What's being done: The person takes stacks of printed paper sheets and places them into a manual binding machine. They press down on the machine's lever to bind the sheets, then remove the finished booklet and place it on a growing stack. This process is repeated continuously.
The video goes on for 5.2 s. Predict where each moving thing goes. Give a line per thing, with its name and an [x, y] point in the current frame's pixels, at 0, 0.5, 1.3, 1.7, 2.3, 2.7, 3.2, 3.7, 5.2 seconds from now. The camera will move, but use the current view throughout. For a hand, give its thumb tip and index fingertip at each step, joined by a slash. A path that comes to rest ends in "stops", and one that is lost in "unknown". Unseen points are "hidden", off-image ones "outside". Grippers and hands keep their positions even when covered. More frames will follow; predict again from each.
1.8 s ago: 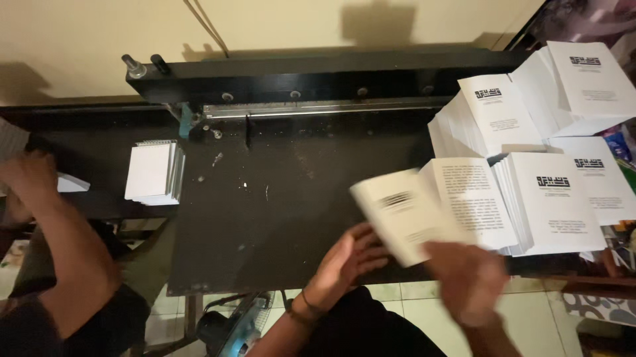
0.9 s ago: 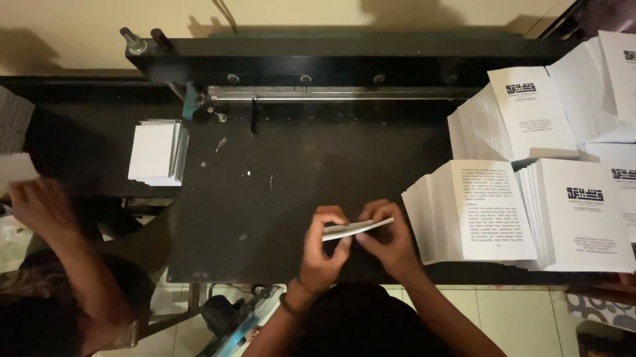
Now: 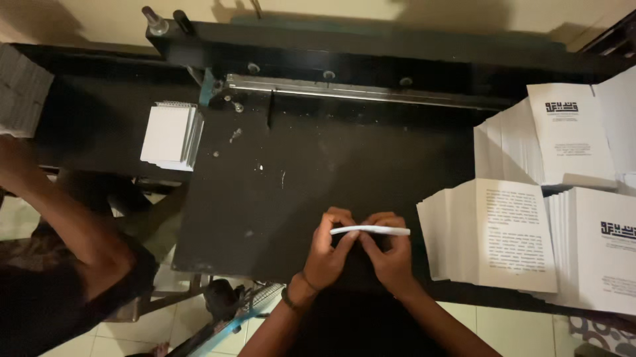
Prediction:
sheet bundle with logo title page: [369, 231] [328, 192] [293, 115] [294, 109] [294, 111] [294, 108] [294, 108] [294, 111] [302, 171]
left hand: [354, 228]/[349, 224] [319, 197]/[316, 195] [288, 150]/[296, 138] [288, 137]/[294, 132] [297, 141]/[298, 133] [297, 141]/[299, 131] [296, 139]/[296, 131] [294, 141]/[294, 134] [304, 202]/[307, 198]
right hand: [359, 232]/[375, 227] [339, 219]/[350, 196] [307, 135]/[324, 119] [303, 125]/[321, 110] [308, 135]/[322, 115] [310, 136]/[324, 116] [313, 122]/[327, 108] [312, 135]/[323, 116] [327, 178]/[334, 170]

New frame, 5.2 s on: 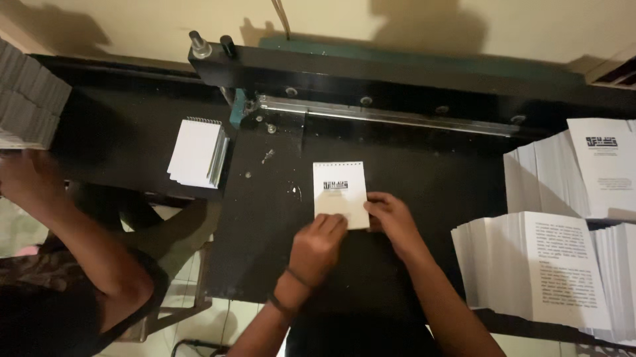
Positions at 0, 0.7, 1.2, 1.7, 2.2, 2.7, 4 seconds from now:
sheet bundle with logo title page: [340, 195] [297, 206] [263, 202] stops
bundle of printed text sheets: [564, 270] [564, 270] [564, 270] [559, 261] [568, 262] [422, 230] [382, 241]
left hand: [343, 227]/[345, 223] [280, 208]/[280, 203] [244, 207]/[237, 193] [402, 267]/[414, 259] [412, 268]/[425, 267] [421, 278]/[420, 236] [366, 239]/[365, 240]
right hand: [363, 202]/[366, 194] [297, 235]/[289, 214] [544, 278]/[551, 262] [532, 279]/[554, 265] [556, 281]/[562, 264] [440, 272]/[442, 257] [374, 244]/[390, 242]

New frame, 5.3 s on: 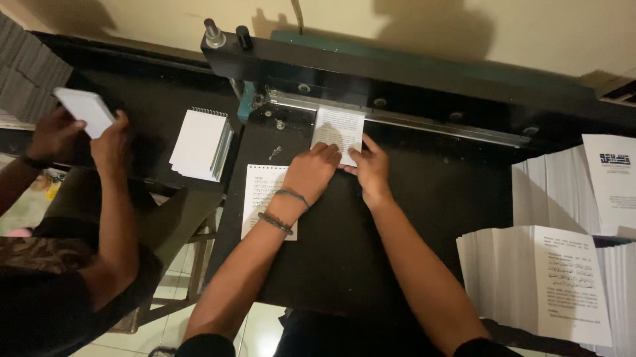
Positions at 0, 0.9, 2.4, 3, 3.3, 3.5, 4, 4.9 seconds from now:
bundle of printed text sheets: [338, 134] [338, 133] [335, 180] [271, 204] stops
bundle of printed text sheets: [571, 285] [571, 285] [571, 285] [571, 285] [571, 285] [571, 285] [578, 278] [398, 237]
left hand: [329, 165]/[336, 160] [332, 163]/[333, 157] [336, 196]/[327, 185] [288, 204]/[233, 181] [297, 208]/[248, 176] [304, 207]/[257, 179] [384, 255]/[392, 244] [375, 240]/[384, 234]
right hand: [348, 149]/[362, 133] [351, 158]/[361, 139] [333, 228]/[340, 193] [462, 255]/[464, 234] [523, 270]/[555, 250] [532, 272]/[556, 252] [545, 273]/[552, 258] [412, 257]/[412, 237]

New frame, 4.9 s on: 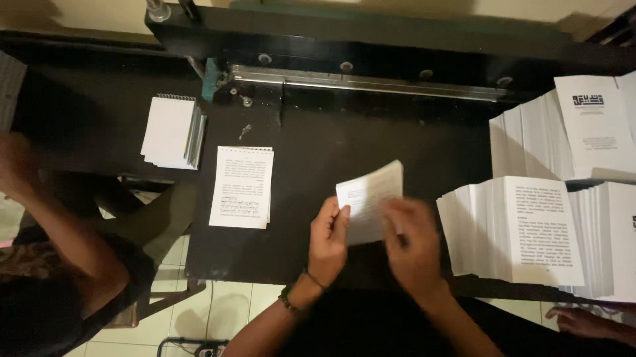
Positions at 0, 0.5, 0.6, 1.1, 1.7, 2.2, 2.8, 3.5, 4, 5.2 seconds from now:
bundle of printed text sheets: [371, 203] [367, 209] [366, 210] [372, 208] [350, 183] [331, 130] [308, 105] [310, 106] [309, 106] [267, 181]
left hand: [348, 209]/[358, 202] [352, 215]/[348, 200] [354, 216]/[346, 203] [354, 208]/[348, 206] [336, 186]/[332, 179] [315, 155]/[319, 142] [301, 135]/[306, 131] [306, 138]/[306, 129] [302, 137]/[304, 130] [249, 182]/[250, 177]
right hand: [386, 221]/[383, 201] [372, 215]/[391, 203] [362, 218]/[382, 208] [360, 211]/[377, 208] [363, 209]/[371, 185] [342, 149]/[357, 127] [316, 122]/[333, 100] [322, 132]/[335, 108] [322, 134]/[334, 111] [323, 234]/[315, 208]

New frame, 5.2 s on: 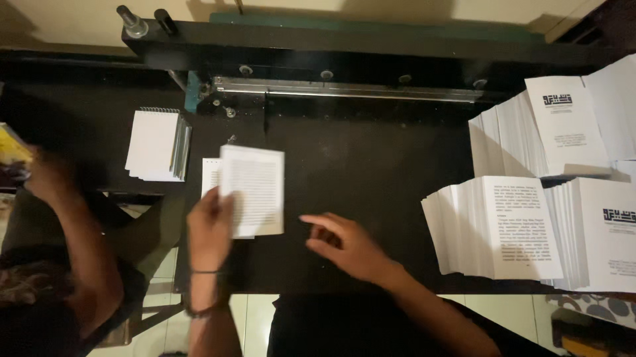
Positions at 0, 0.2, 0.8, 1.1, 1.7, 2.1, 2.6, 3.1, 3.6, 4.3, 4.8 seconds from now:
bundle of printed text sheets: [252, 191] [228, 196] stops
bundle of printed text sheets: [521, 227] [521, 227] [515, 221] [517, 220] [547, 202] [360, 194] [348, 224] [356, 219] [326, 182] [290, 115] [289, 113]
left hand: [234, 193]/[235, 187] [210, 199]/[202, 191] [263, 196]/[202, 176] [272, 196]/[260, 179] [360, 246]/[372, 235] [354, 230]/[355, 209] [338, 231]/[332, 215] [339, 217]/[335, 216] [317, 187]/[312, 180] [287, 150]/[293, 143] [285, 144]/[288, 135]
right hand: [310, 242]/[301, 217] [346, 241]/[340, 217] [483, 236]/[508, 218] [491, 235]/[507, 216] [565, 230]/[561, 227] [357, 248]/[355, 225] [352, 230]/[372, 215] [348, 219]/[365, 216] [339, 206]/[353, 182] [299, 133]/[317, 114] [304, 135]/[317, 109]

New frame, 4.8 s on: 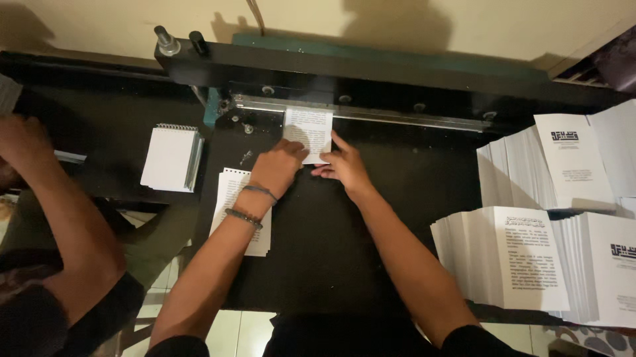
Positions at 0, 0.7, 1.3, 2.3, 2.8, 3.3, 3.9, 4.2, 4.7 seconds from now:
bundle of printed text sheets: [307, 134] [308, 137] [276, 207] [249, 215] stops
bundle of printed text sheets: [530, 258] [530, 258] [530, 258] [527, 249] [526, 251] [530, 251] [534, 251] [534, 247] [534, 246]
left hand: [301, 164]/[304, 155] [301, 169]/[305, 158] [256, 206]/[256, 197] [284, 215]/[255, 193] [354, 244]/[361, 229] [352, 250]/[359, 234] [354, 254]/[360, 239] stops
right hand: [320, 156]/[332, 131] [321, 159]/[335, 134] [304, 264]/[298, 226] [501, 252]/[520, 233] [505, 254]/[518, 236] [513, 252]/[519, 235] [520, 251]/[522, 236] [525, 251]/[527, 237] [529, 250]/[530, 237]

